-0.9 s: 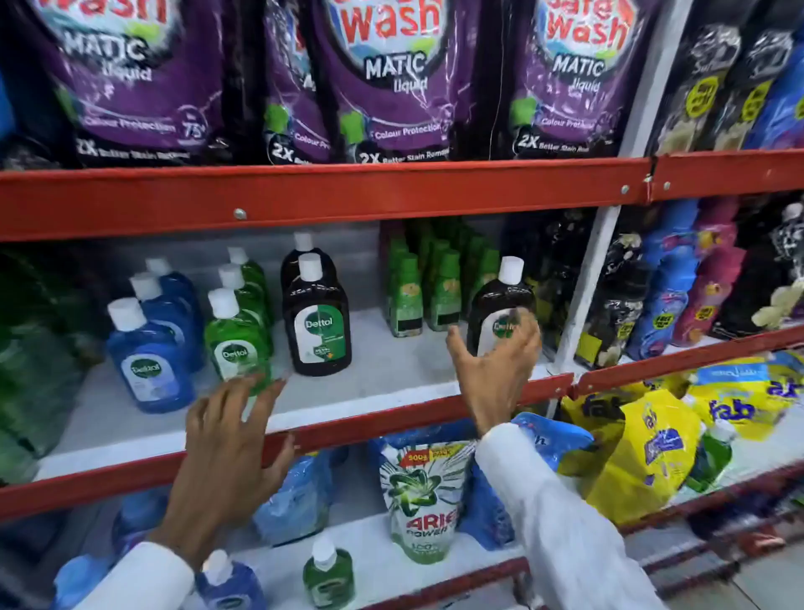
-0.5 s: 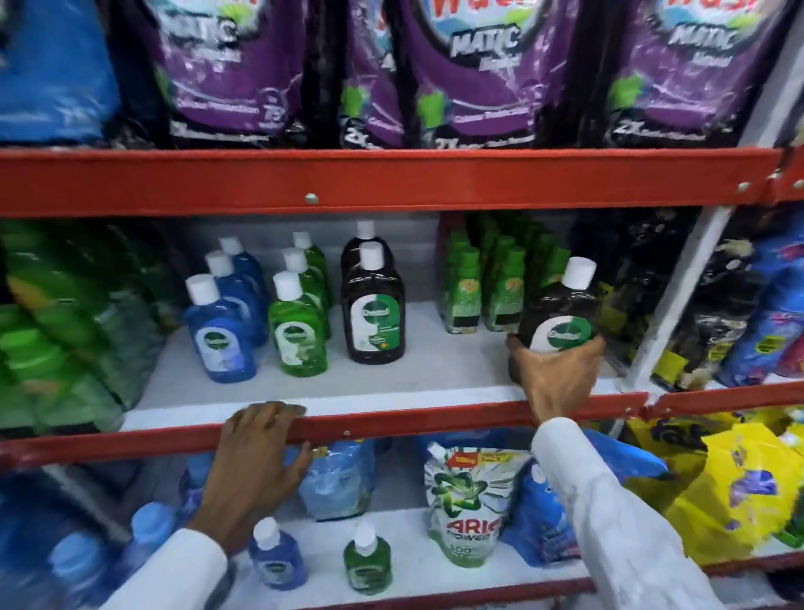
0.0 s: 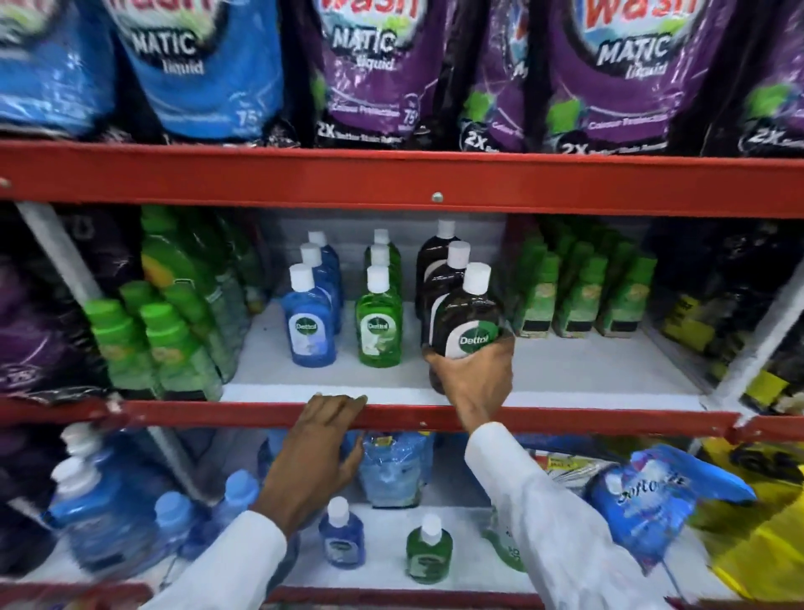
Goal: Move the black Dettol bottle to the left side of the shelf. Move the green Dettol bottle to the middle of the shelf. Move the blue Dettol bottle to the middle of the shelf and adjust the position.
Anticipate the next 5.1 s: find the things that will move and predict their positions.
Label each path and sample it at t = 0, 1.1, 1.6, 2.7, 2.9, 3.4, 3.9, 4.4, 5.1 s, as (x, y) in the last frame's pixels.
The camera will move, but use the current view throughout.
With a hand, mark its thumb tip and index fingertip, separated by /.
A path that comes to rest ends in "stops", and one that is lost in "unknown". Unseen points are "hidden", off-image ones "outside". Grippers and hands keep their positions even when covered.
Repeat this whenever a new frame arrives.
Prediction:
green Dettol bottle: (428, 552) (410, 527) (367, 349) (341, 348) stops
blue Dettol bottle: (342, 536) (342, 536) (342, 536) (337, 537) (331, 537) (282, 359) (292, 342) (298, 346) (304, 348)
left hand: (361, 438)/(363, 400) (307, 449)/(313, 395) (308, 451)/(314, 399) (263, 449)/(271, 397) (254, 451)/(261, 391) (237, 450)/(248, 399) (241, 445)/(252, 394) (283, 377)/(280, 354) (294, 381)/(285, 359)
right hand: (424, 346)/(494, 332) (401, 541)/(414, 501) (357, 345)/(381, 313) (333, 552)/(342, 516) (321, 551)/(337, 525) (267, 347)/(295, 314) (280, 337)/(300, 304) (296, 377)/(316, 361) (316, 375)/(331, 356)

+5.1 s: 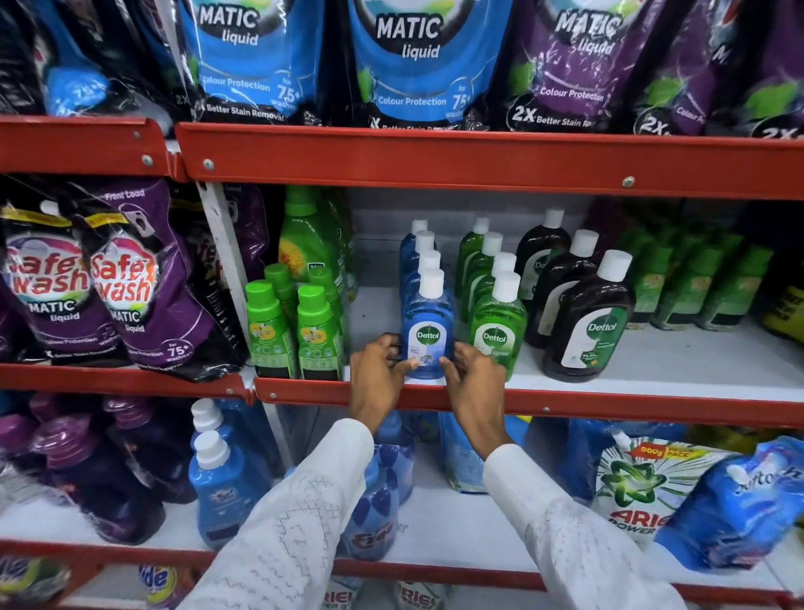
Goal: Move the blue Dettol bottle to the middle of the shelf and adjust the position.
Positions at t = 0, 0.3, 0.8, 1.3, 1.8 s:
left hand: (419, 364)/(407, 343) (435, 369)/(441, 360) (480, 364)/(473, 355) (489, 363)/(476, 355) (561, 363)/(557, 348)
right hand: (445, 358)/(454, 341) (511, 353)/(515, 347) (513, 361)/(517, 352) (522, 359)/(522, 347) (629, 355)/(639, 336)

